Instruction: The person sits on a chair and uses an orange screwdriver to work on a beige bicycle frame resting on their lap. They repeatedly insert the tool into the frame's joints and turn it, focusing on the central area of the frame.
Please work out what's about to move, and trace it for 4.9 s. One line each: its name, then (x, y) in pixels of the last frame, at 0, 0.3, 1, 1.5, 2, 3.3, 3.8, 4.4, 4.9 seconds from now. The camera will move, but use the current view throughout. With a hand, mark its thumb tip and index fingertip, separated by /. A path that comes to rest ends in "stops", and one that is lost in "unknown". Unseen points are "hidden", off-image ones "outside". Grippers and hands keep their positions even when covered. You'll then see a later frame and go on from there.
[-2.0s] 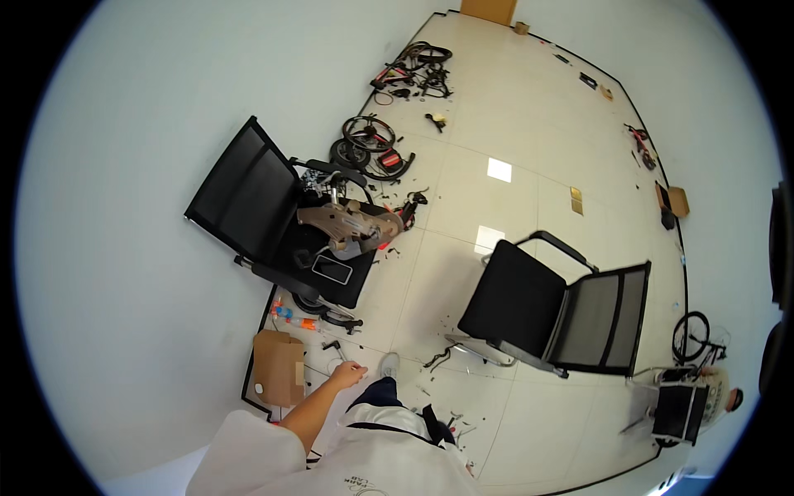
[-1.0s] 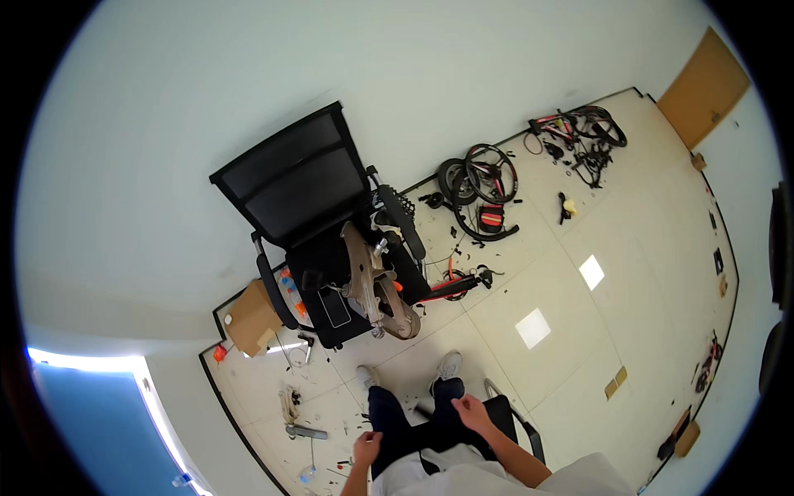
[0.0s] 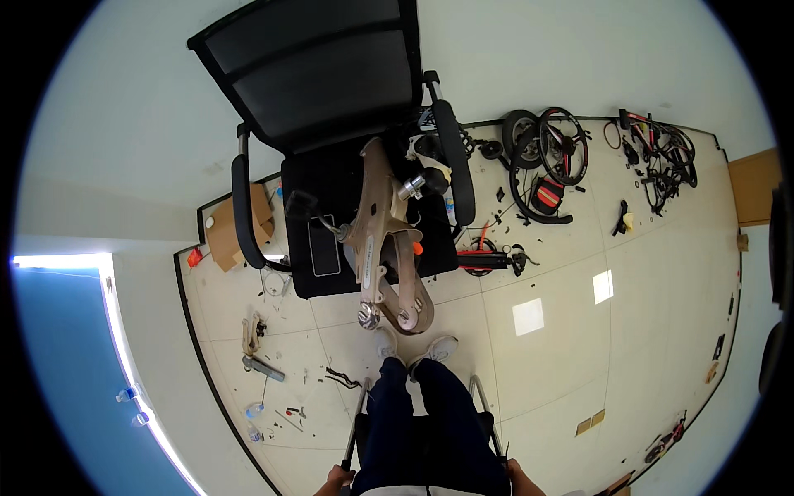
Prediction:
orange-handled screwdriver: (417, 248) (417, 248) (417, 248) (417, 248) (417, 248) (417, 248) (417, 248) (443, 257) (442, 278)
left hand: (358, 472)/(340, 472) (358, 472)/(341, 474) (332, 430)/(324, 435) (326, 419)/(322, 428) (367, 425)/(366, 420) (357, 440)/(357, 436) (378, 346)/(375, 342) (397, 342)/(397, 338) (407, 273)/(407, 262)
right hand: (493, 464)/(501, 469) (508, 453)/(515, 459) (498, 407)/(509, 413) (499, 394)/(507, 402) (470, 442)/(474, 436) (477, 454)/(482, 450) (438, 288)/(439, 280) (448, 271)/(455, 265) (444, 299)/(447, 285)

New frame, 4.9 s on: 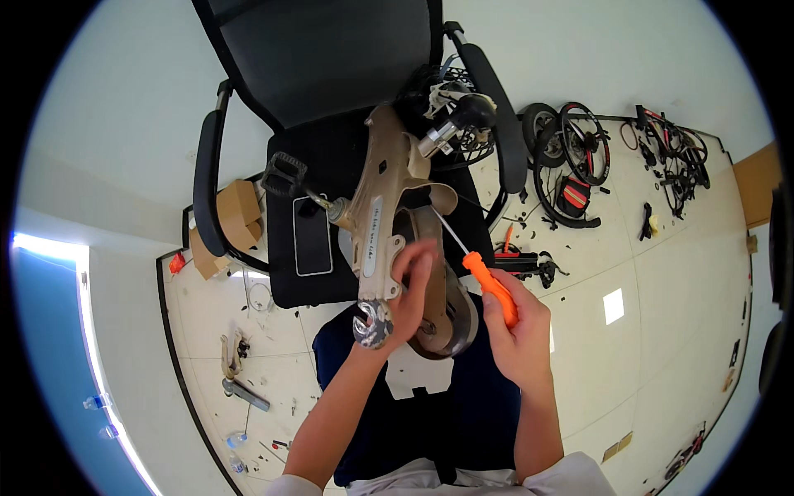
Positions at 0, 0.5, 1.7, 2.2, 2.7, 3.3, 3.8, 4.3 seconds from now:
orange-handled screwdriver: (479, 270) (456, 255) (437, 248) (427, 266) (446, 267) (442, 262) (438, 269) (442, 272)
left hand: (429, 260)/(428, 244) (426, 206)/(426, 203) (428, 202)/(438, 205) (436, 203)/(440, 206) (369, 264)/(369, 250) (336, 238)/(287, 225) (337, 266)/(299, 251) (321, 248)/(286, 234)
right hand: (489, 297)/(491, 276) (473, 296)/(479, 271) (476, 275)/(465, 266) (450, 290)/(457, 246) (459, 261)/(466, 248) (463, 267)/(469, 252) (458, 271)/(469, 256) (463, 276)/(474, 258)

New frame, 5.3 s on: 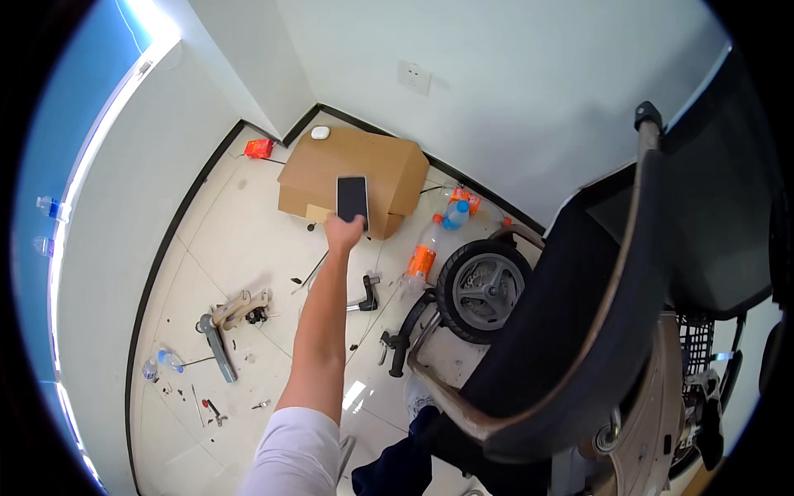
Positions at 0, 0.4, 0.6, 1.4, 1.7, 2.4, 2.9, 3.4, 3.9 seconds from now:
orange-handled screwdriver: hidden hidden outside outside outside outside outside outside (609, 483)
smartphone: (352, 202) (368, 177) stops
left hand: (370, 227)/(349, 232) (357, 344)/(356, 348) (350, 378)/(357, 382) (614, 490)/(607, 486) (638, 473)/(628, 471) (636, 458)/(638, 458) (635, 457)/(637, 455) (632, 458)/(636, 457) (619, 420)/(619, 418)

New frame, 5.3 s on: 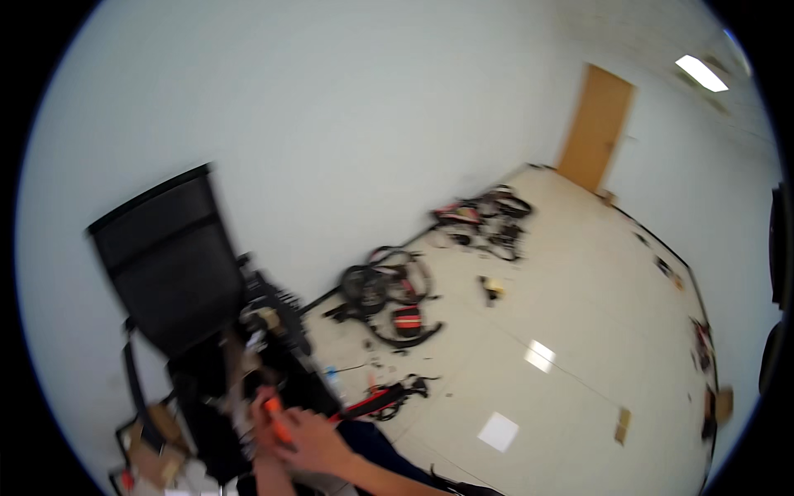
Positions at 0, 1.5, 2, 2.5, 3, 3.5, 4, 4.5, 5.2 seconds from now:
orange-handled screwdriver: (274, 410) (283, 405) (281, 407) (281, 402) (280, 405) (275, 449) (251, 454) (248, 447) (249, 447)
left hand: (256, 394)/(262, 393) (268, 388)/(280, 387) (273, 399)/(284, 396) (274, 403)/(289, 391) (276, 399)/(284, 399) (261, 428)/(271, 422) (238, 422)/(241, 420) (236, 416)/(240, 413) (236, 414)/(240, 413)
right hand: (279, 440)/(279, 411) (296, 434)/(292, 406) (300, 435)/(278, 418) (292, 425)/(298, 412) (289, 426)/(307, 423) (284, 473)/(286, 454) (256, 480)/(262, 464) (250, 470)/(256, 456) (253, 470)/(258, 456)

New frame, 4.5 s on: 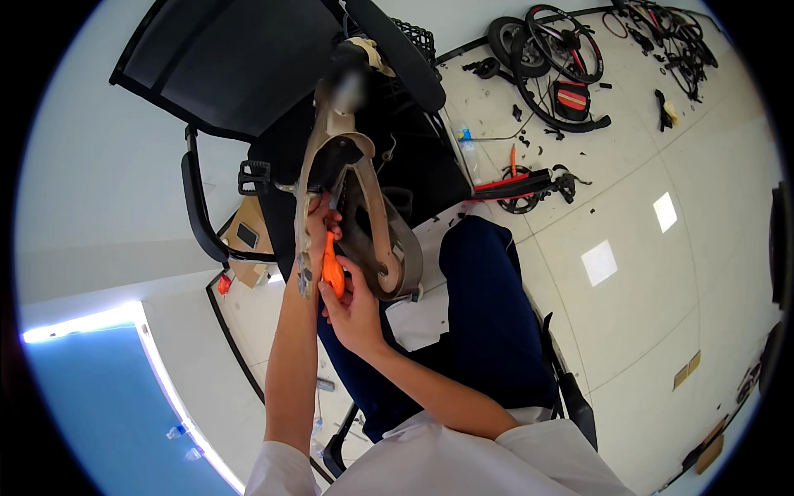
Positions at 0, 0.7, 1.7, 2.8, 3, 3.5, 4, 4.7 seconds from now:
left hand: (324, 200)/(332, 194) (325, 197)/(332, 193) (333, 228)/(330, 227) (327, 237)/(334, 240) (324, 244)/(338, 239) (317, 248)/(333, 245) (314, 251)/(336, 245) (313, 236)/(337, 238)
right hand: (321, 287)/(336, 261) (325, 285)/(339, 259) (319, 284)/(330, 260) (317, 303)/(338, 259) (329, 294)/(341, 271) (334, 282)/(328, 273) (340, 275)/(321, 285) (339, 269)/(321, 289)

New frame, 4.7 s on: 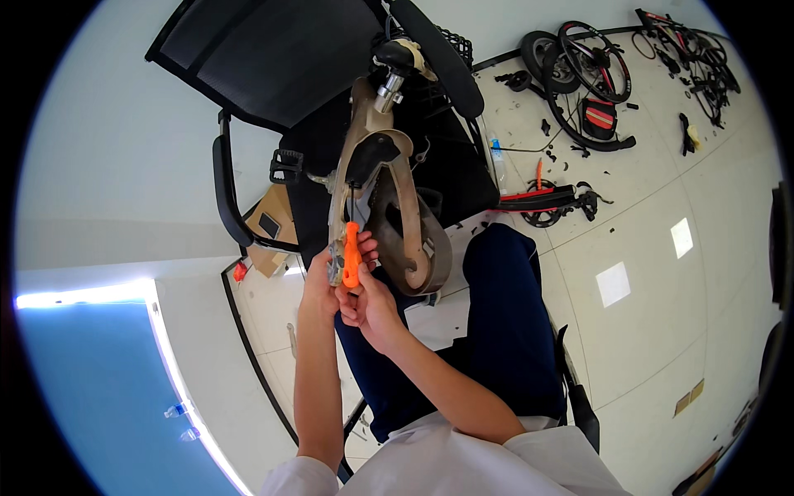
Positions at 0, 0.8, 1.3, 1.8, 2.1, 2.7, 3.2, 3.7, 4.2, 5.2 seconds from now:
orange-handled screwdriver: (352, 236) (361, 235) (374, 264) (433, 215) (430, 201) (428, 198) (437, 201) (431, 199) (429, 191) (416, 187)
left hand: (341, 229)/(364, 234) (357, 230)/(368, 237) (363, 261)/(378, 252) (395, 181)/(409, 184) (396, 151)/(414, 153) (401, 148)/(413, 148) (406, 149)/(418, 148) (401, 144)/(417, 144) (410, 147)/(428, 150) (404, 152)/(422, 154)
right hand: (364, 264)/(344, 282) (360, 264)/(348, 286) (374, 300)/(365, 300) (446, 254)/(455, 214) (441, 237)/(446, 195) (438, 238)/(441, 190) (445, 239)/(450, 200) (436, 238)/(445, 199) (443, 235)/(413, 183) (429, 249)/(408, 206)

